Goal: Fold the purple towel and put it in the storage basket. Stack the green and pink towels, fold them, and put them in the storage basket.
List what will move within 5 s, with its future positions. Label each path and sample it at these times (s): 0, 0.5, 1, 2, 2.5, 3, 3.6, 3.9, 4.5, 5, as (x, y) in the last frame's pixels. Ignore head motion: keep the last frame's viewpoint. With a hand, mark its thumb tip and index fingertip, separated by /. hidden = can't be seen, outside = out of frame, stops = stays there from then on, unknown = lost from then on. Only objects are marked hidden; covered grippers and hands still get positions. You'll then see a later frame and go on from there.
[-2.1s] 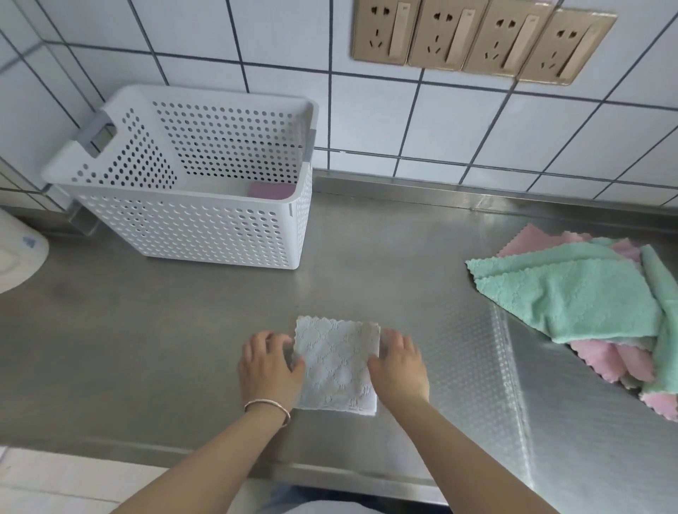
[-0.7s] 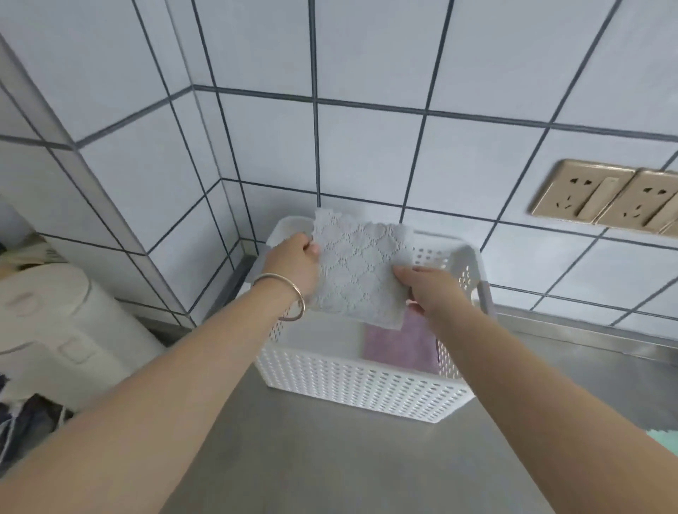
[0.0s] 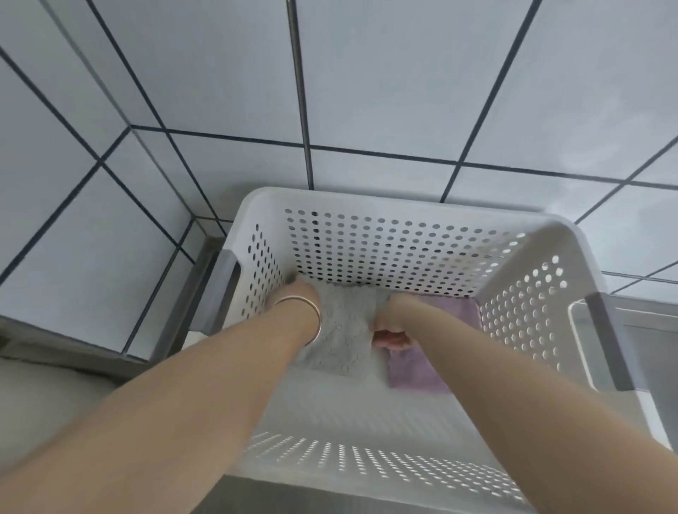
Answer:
gray folded towel: (339, 329) (335, 333) (322, 304) stops
green and pink towel: outside outside outside outside outside outside (645, 356) (609, 441) outside outside
left hand: (296, 313)/(296, 293) (311, 301)/(310, 302) (618, 394)/(589, 385) outside outside outside outside outside outside outside
right hand: (387, 337)/(382, 335) (375, 309)/(378, 313) (626, 368)/(633, 400) outside outside outside outside outside outside outside

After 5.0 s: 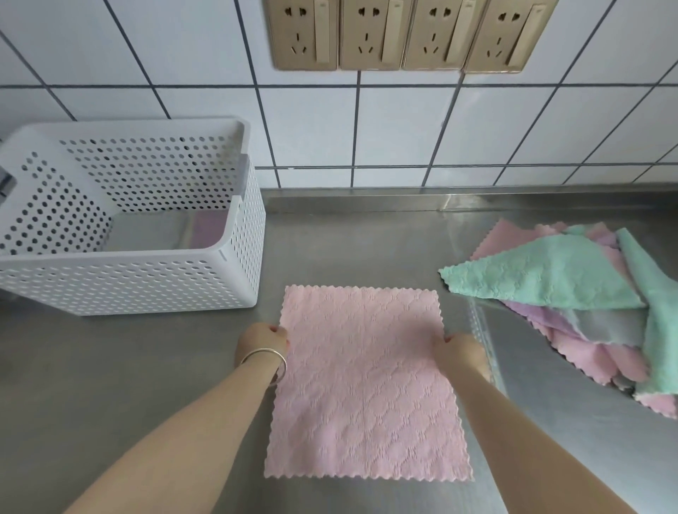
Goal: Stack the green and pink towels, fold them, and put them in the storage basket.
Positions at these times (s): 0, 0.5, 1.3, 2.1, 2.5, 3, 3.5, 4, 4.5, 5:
green and pink towel: (366, 379) (365, 379) (362, 396) (357, 444) (355, 412) (355, 398) (353, 396) (359, 398) (354, 397) (330, 407)
left hand: (277, 332)/(286, 348) (331, 430)/(338, 389) (273, 463)/(310, 437) (261, 448)/(270, 461) (266, 385)/(274, 391) (264, 366)/(260, 380) (262, 364)/(258, 369) (299, 396)/(294, 378) (357, 429)/(344, 392) (376, 377)/(375, 370)
right hand: (439, 337)/(440, 357) (371, 426)/(369, 403) (446, 491)/(420, 450) (459, 447)/(459, 457) (437, 379)/(437, 384) (429, 359)/(430, 364) (426, 354)/(433, 365) (453, 384)/(469, 382) (432, 413)/(446, 404) (388, 423)/(387, 406)

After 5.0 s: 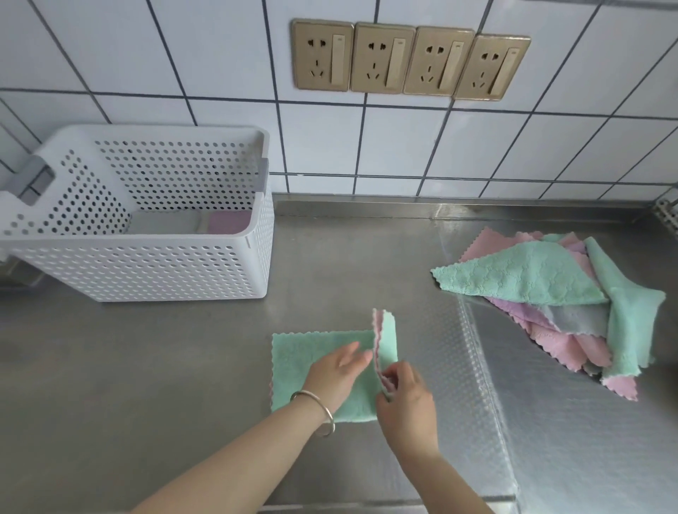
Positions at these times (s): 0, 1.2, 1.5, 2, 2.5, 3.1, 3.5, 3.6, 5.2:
green and pink towel: (337, 373) (314, 378) (314, 378) (314, 377) (314, 379) (316, 381) (317, 381) (321, 387) (156, 232)
left hand: (375, 352)/(373, 350) (281, 352)/(277, 354) (283, 352)/(276, 355) (288, 346)/(282, 353) (279, 353)/(271, 347) (311, 384)/(302, 351) (285, 377)/(276, 383) (289, 377)/(283, 384) unknown
right hand: (384, 398)/(384, 382) (333, 446)/(332, 381) (332, 447)/(332, 381) (336, 426)/(333, 380) (323, 420)/(336, 382) (325, 380)/(337, 357) (351, 374)/(352, 362) (351, 378)/(349, 386) (191, 228)/(184, 228)

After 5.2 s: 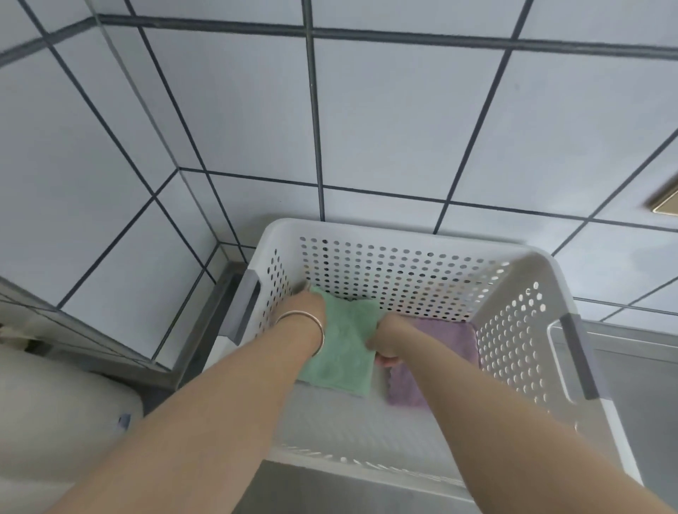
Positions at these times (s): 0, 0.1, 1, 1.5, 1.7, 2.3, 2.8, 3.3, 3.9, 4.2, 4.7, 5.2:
right hand: (380, 344)/(378, 349) (376, 345)/(376, 348) outside outside outside outside outside outside outside outside outside outside

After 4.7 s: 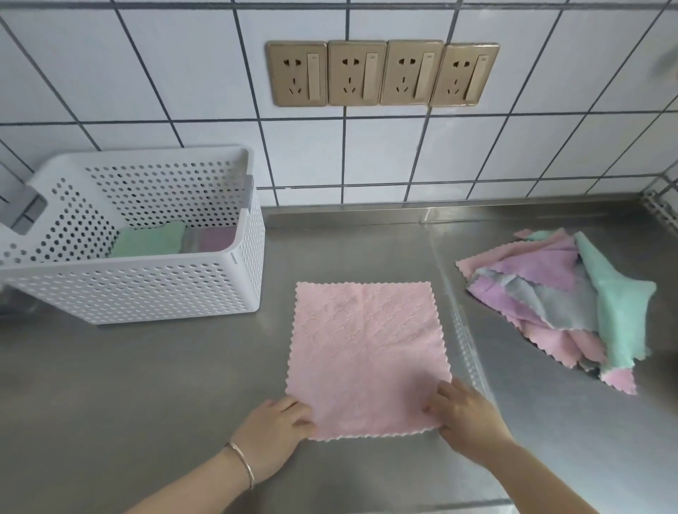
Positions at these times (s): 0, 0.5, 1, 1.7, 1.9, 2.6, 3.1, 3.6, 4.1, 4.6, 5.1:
green and pink towel: (368, 358) (368, 360) (370, 403) (372, 394) (372, 393) (372, 391) (370, 390) (361, 387) (337, 376) (333, 387) (334, 389)
left hand: (296, 444)/(307, 446) (291, 415)/(311, 407) (284, 416)/(279, 434) (293, 357)/(292, 353) (292, 354)/(288, 356) (294, 353)/(285, 361) (394, 405)/(390, 359) (406, 369)/(396, 357) (317, 350)/(320, 362) (297, 369)/(293, 362) (294, 369)/(288, 363)
right hand: (448, 444)/(431, 423) (457, 419)/(435, 406) (452, 412)/(449, 414) (439, 364)/(435, 359) (438, 361)/(433, 355) (439, 361)/(449, 359) (452, 385)/(456, 391) (430, 379)/(431, 361) (352, 449)/(350, 373) (361, 459)/(348, 385) (335, 446)/(346, 386)

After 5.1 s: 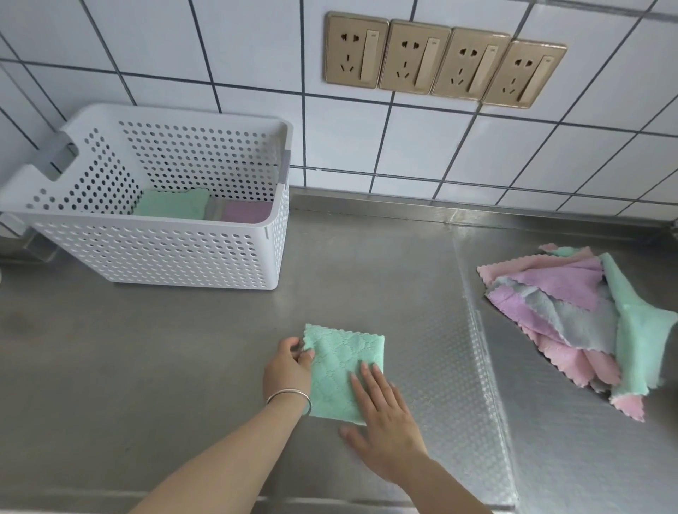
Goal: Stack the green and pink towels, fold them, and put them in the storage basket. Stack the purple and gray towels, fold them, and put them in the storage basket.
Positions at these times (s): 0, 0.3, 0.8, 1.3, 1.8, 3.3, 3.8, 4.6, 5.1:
green and pink towel: (342, 374) (342, 372) (341, 375) (342, 380) (315, 253) (245, 224) (240, 229) (236, 207) (236, 207)
left hand: (307, 349)/(301, 343) (307, 351)/(301, 330) (339, 386)/(330, 351) (309, 359)/(301, 361) (273, 216)/(290, 231) (224, 217)/(214, 219) (224, 213)/(237, 207) (250, 122)/(262, 123) (479, 306)/(482, 303)
right hand: (341, 429)/(357, 372) (360, 385)/(363, 358) (349, 385)/(360, 363) (370, 364)/(373, 381) (368, 242)/(359, 264) (272, 206)/(277, 202) (262, 207)/(263, 210) (264, 119)/(264, 121) (491, 303)/(484, 303)

